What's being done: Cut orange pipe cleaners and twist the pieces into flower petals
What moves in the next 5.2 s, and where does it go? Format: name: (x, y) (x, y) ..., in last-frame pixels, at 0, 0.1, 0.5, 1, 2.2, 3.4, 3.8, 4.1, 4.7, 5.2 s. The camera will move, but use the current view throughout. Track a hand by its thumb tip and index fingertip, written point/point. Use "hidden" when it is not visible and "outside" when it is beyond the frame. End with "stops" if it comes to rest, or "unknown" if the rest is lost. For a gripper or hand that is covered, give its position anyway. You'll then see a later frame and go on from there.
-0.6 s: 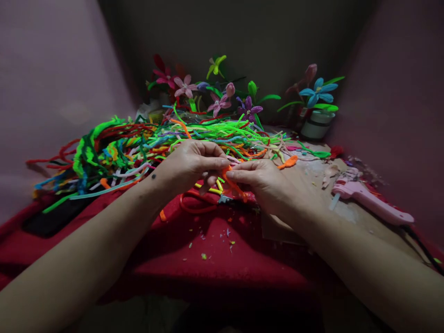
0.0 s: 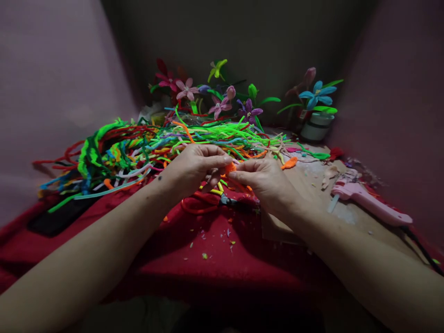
orange pipe cleaner petal with stem: (230, 170) (231, 171) (231, 170) (230, 171) (230, 162) (233, 163) (235, 160) (235, 161) (230, 171) (230, 173)
left hand: (235, 161)/(231, 166) (235, 162)/(229, 171) (235, 165)/(231, 173) (233, 168)/(229, 174) (234, 162)/(227, 172) (237, 162)/(235, 167) (234, 175)/(234, 178) (233, 170)/(237, 167) (237, 167)/(232, 175) (237, 165)/(232, 171)
right hand: (228, 174)/(231, 183) (228, 174)/(231, 185) (230, 173)/(228, 185) (229, 176)/(227, 187) (234, 169)/(231, 180) (229, 172)/(230, 173) (232, 168)/(236, 175) (231, 168)/(239, 176) (235, 176)/(236, 191) (230, 176)/(234, 189)

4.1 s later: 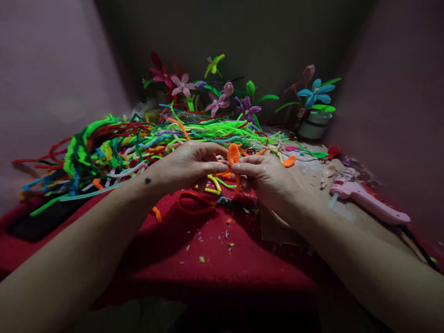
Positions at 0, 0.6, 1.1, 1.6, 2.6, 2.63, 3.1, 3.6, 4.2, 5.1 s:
orange pipe cleaner petal with stem: (234, 160) (228, 170) (228, 172) (231, 164) (231, 169) (231, 170) (227, 173) (229, 168) (234, 151) (240, 152)
left hand: (232, 170)/(236, 166) (236, 166)/(230, 174) (235, 164)/(230, 170) (237, 163)/(231, 170) (235, 161)/(238, 166) (235, 161)/(236, 168) (233, 162)/(225, 172) (233, 154)/(231, 163) (224, 166)/(221, 176) (240, 172)/(231, 178)
right hand: (230, 167)/(238, 176) (234, 175)/(235, 191) (228, 176)/(232, 189) (227, 182)/(231, 189) (225, 178)/(237, 188) (224, 179)/(237, 189) (221, 176)/(232, 192) (222, 174)/(230, 187) (227, 155)/(238, 169) (230, 155)/(235, 161)

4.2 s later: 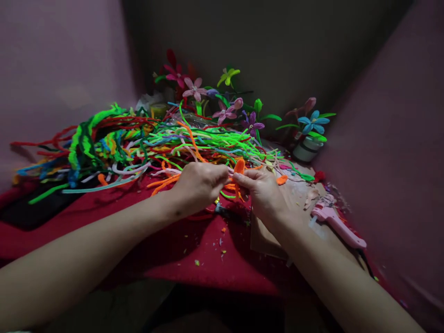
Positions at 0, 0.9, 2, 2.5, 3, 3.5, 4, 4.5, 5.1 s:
orange pipe cleaner petal with stem: (239, 170) (244, 172) (253, 167) (240, 176) (233, 181) (232, 180) (230, 183) (230, 186) (231, 187)
left hand: (228, 181)/(224, 190) (241, 189)/(233, 193) (247, 197)/(247, 199) (234, 176)/(233, 173) (234, 181)/(234, 183) (237, 178)/(234, 181) (233, 188)/(238, 184) (236, 187)/(234, 189) (232, 170)/(231, 174)
right hand: (232, 173)/(240, 186) (235, 173)/(238, 178) (245, 166)/(248, 173) (231, 180)/(236, 184) (226, 186)/(233, 195) (230, 184)/(232, 192) (229, 190)/(236, 199) (228, 195)/(234, 201) (231, 195)/(240, 204)

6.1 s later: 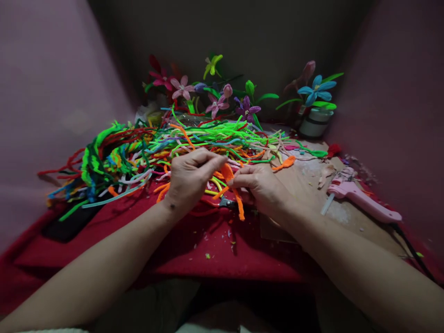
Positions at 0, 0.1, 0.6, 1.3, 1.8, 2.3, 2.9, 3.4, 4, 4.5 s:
orange pipe cleaner petal with stem: (229, 177) (231, 175) (236, 185) (237, 166) (235, 166) (236, 171) (236, 168) (239, 171) (235, 167) (232, 173)
left hand: (225, 159)/(224, 167) (222, 155)/(223, 164) (232, 167)/(230, 174) (238, 175)/(233, 183) (237, 173)/(235, 176) (229, 179)/(234, 178) (235, 173)/(234, 178) (230, 180)/(232, 181) (234, 176)/(229, 182) (232, 179)/(228, 184)
right hand: (231, 185)/(241, 190) (232, 183)/(241, 187) (227, 176)/(232, 182) (235, 168)/(235, 169) (234, 173)/(240, 176) (234, 177)/(235, 176) (238, 175)/(241, 176) (235, 179)/(237, 180) (232, 172)/(235, 168) (235, 164)/(234, 171)

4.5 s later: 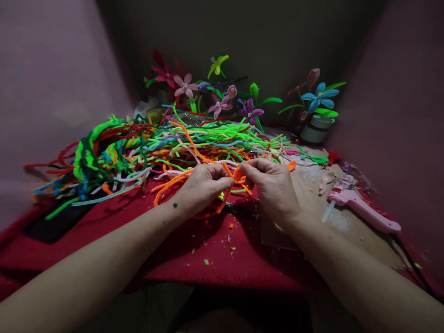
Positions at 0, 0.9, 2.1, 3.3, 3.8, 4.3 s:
orange pipe cleaner petal with stem: (237, 176) (240, 171) (239, 169) (257, 163) (254, 164) (260, 159)
left hand: (236, 182)/(231, 187) (238, 181)/(233, 180) (235, 183)/(233, 184) (232, 188)/(231, 188) (235, 184)/(232, 189) (206, 196)/(209, 200)
right hand: (240, 167)/(238, 174) (234, 178)/(236, 183) (236, 167)/(236, 177) (247, 163)/(253, 171) (240, 166)/(242, 175) (240, 167)/(243, 165)

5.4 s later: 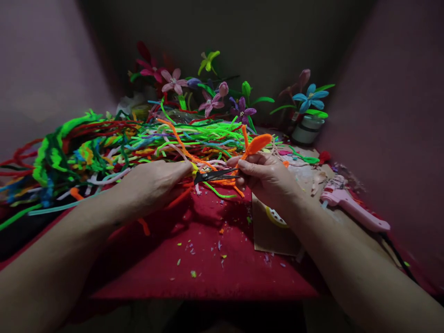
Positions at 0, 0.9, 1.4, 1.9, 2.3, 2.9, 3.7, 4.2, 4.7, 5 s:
orange pipe cleaner petal with stem: (251, 149) (247, 152) (249, 151) (249, 150) (239, 162) (227, 171) (232, 172) (234, 172) (229, 177) (236, 171)
red-handled scissors: (197, 179) (198, 183) (199, 187) (205, 202) stops
left hand: (186, 179)/(184, 183) (186, 185)/(186, 186) (189, 192)/(182, 197) (198, 197)/(198, 196) (226, 192)/(212, 202) (226, 171)/(224, 174) (228, 180)/(225, 180) (223, 188)/(229, 187) (223, 186)/(216, 196) (224, 179)/(223, 183)
right hand: (237, 162)/(233, 164) (234, 170)/(232, 170) (236, 167)/(233, 167) (233, 167)/(230, 168) (225, 176)/(223, 173) (221, 178)/(220, 180) (226, 178)/(227, 185) (227, 180)/(232, 188) (224, 182)/(225, 188) (226, 178)/(233, 187)

